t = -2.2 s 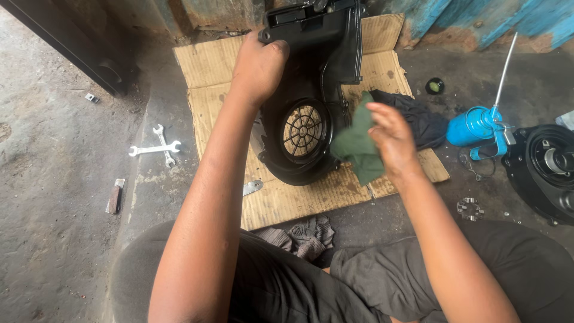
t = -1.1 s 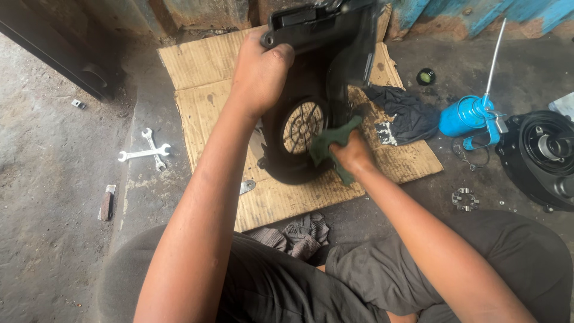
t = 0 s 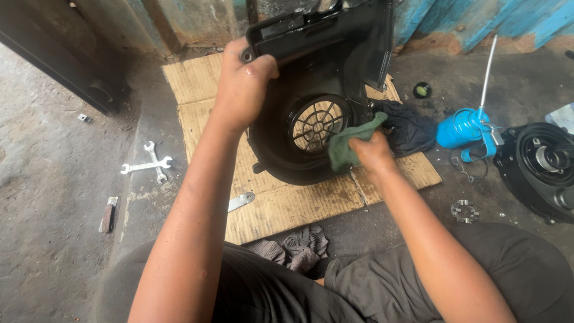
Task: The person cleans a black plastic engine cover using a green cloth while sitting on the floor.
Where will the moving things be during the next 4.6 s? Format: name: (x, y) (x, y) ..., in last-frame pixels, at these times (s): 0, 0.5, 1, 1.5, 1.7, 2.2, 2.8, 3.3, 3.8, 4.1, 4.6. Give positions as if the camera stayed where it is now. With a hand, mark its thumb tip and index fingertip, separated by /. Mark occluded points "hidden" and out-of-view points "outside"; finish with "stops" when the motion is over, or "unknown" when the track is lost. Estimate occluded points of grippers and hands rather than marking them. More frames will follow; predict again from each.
black plastic engine cover with round grille: (316, 90) (311, 84) (312, 80) (285, 57) (282, 60) (297, 71) (315, 85) (303, 90) (307, 95) stops
green cloth: (350, 144) (371, 131) (359, 136) (394, 121) (398, 124) (356, 143) (343, 145) (336, 153) (339, 155) (338, 155) (337, 159)
left hand: (268, 65)/(272, 69) (248, 56)/(254, 52) (251, 56)/(261, 56) (222, 37)/(231, 34) (214, 36)/(223, 35) (243, 44)/(248, 42) (255, 61)/(262, 65) (248, 58)/(250, 59) (262, 62)/(262, 63) (265, 59)/(263, 57) (256, 56)/(255, 45)
right hand: (350, 141)/(350, 136) (372, 131)/(367, 121) (358, 133)/(354, 124) (422, 133)/(409, 109) (415, 122)/(399, 102) (367, 146)/(362, 114) (357, 140)/(355, 130) (350, 145)/(345, 134) (347, 146)/(348, 138) (345, 148)/(342, 144) (344, 149)/(339, 143)

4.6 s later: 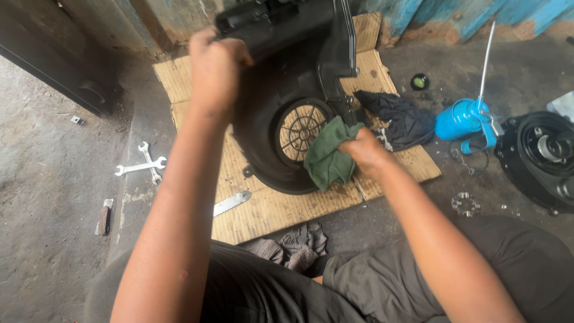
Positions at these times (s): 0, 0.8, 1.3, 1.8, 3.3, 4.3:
black plastic engine cover with round grille: (294, 92) (294, 84) (295, 85) (290, 86) (301, 94) (303, 105)
left hand: (240, 52)/(239, 40) (243, 49)/(249, 48) (243, 54)/(246, 51) (236, 54)/(240, 53) (243, 53)/(238, 44) (249, 52)/(241, 37)
right hand: (336, 144)/(332, 138) (335, 140)/(332, 134) (341, 140)/(340, 136) (339, 140)/(335, 135) (345, 137)/(346, 114) (344, 142)/(341, 127)

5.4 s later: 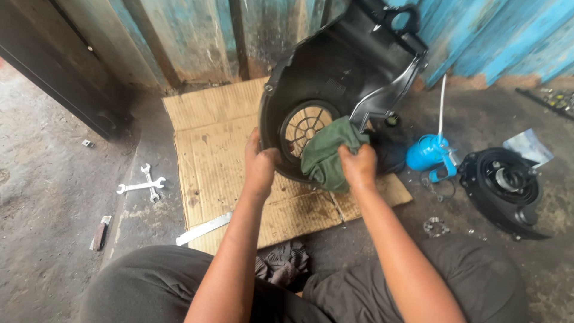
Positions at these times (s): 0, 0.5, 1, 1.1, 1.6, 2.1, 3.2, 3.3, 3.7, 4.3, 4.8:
black plastic engine cover with round grille: (339, 92) (333, 103) (333, 100) (333, 101) (334, 97) (342, 106) (334, 96) (327, 87) (307, 68) (284, 56) (320, 78)
green cloth: (329, 154) (330, 161) (327, 159) (328, 159) (325, 154) (316, 157) (296, 169) (290, 173) (296, 165) (358, 141) (342, 168)
left hand: (275, 154)/(275, 126) (277, 148)/(275, 127) (274, 147)/(274, 127) (277, 147)/(276, 126) (282, 159)/(276, 137) (275, 150)/(274, 121) (258, 144)/(258, 122) (252, 142)/(251, 121) (245, 143)/(244, 125) (226, 132)/(245, 125) (230, 125)/(252, 125)
right hand: (341, 146)/(345, 150) (342, 150)/(343, 143) (339, 154)/(342, 136) (339, 155)/(345, 135) (335, 153)/(347, 133) (315, 165)/(322, 155) (295, 170)/(285, 169) (292, 172)/(284, 173) (310, 163)/(303, 152) (385, 131)/(369, 124) (342, 152)/(352, 135)

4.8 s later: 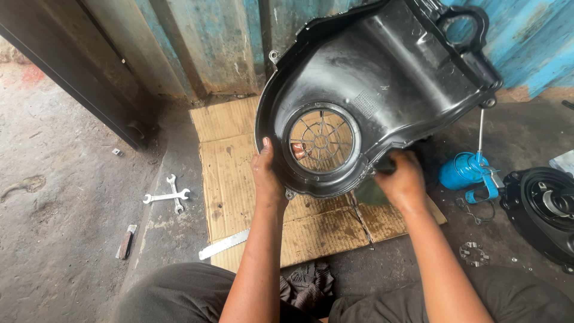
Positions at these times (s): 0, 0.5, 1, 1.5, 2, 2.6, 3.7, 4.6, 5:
black plastic engine cover with round grille: (361, 94) (374, 93) (386, 93) (338, 103) (401, 150) (380, 156) (374, 146) (362, 129) (355, 134)
green cloth: (375, 187) (372, 201) (373, 208) (382, 177) (346, 207) (336, 225) (399, 184) (483, 157) (482, 164)
left hand: (265, 140)/(286, 140) (267, 138)/(296, 139) (267, 139)/(294, 135) (263, 137)/(275, 132) (312, 147)/(322, 147) (302, 140)/(311, 148) (295, 135)/(312, 140) (280, 135)/(296, 136) (287, 138)/(293, 143)
right hand: (375, 169)/(388, 152) (357, 206)/(376, 165) (372, 191)/(369, 174) (413, 148)/(423, 141) (335, 163)/(331, 145) (321, 200)/(314, 195) (422, 130)/(427, 118) (555, 98)/(547, 82) (500, 120)/(525, 90)

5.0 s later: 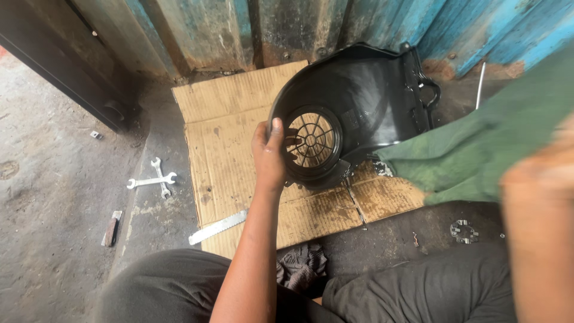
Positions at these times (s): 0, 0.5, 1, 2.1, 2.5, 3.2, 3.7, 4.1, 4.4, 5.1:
black plastic engine cover with round grille: (350, 112) (351, 112) (361, 120) (356, 129) (354, 129) (351, 133) (354, 131) (358, 130) (354, 127) (354, 128)
green cloth: (489, 144) (376, 176) (369, 197) (361, 197) (361, 199) (363, 199) (367, 201) (367, 200) (366, 197) (347, 200)
left hand: (276, 118)/(284, 124) (283, 120)/(286, 124) (308, 126)/(302, 122) (306, 134)/(298, 128) (306, 135)/(297, 130) (304, 133)/(298, 132) (305, 133)/(297, 133) (310, 133)/(300, 129) stops
right hand: (513, 94)/(544, 59) (339, 166)/(331, 130) (346, 172)/(347, 162) (331, 170)/(339, 164) (333, 172)/(338, 166) (335, 175)/(339, 170) (341, 183)/(342, 170) (343, 182)/(344, 165) (360, 173)/(352, 165) (331, 176)/(344, 169)

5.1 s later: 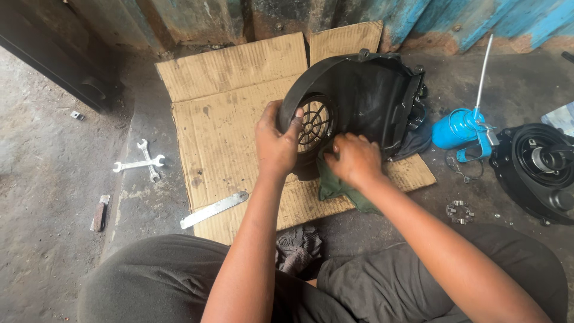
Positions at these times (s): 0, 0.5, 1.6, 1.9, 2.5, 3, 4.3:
black plastic engine cover with round grille: (350, 108) (352, 106) (334, 106) (327, 121) (304, 111) (331, 110) (361, 82)
green cloth: (341, 184) (330, 185) (402, 120) (400, 116) (360, 129) (343, 176) (365, 145)
left hand: (300, 112)/(288, 108) (306, 113)/(291, 106) (281, 113)/(278, 113) (282, 138)/(274, 122) (259, 120)/(252, 109) (277, 111)/(270, 87) (311, 113)/(298, 78)
right hand: (325, 159)/(338, 151) (322, 165)/(333, 142) (444, 87)/(411, 80) (447, 86)/(421, 72) (388, 69)/(388, 84) (316, 145)/(321, 147) (319, 165)/(322, 153)

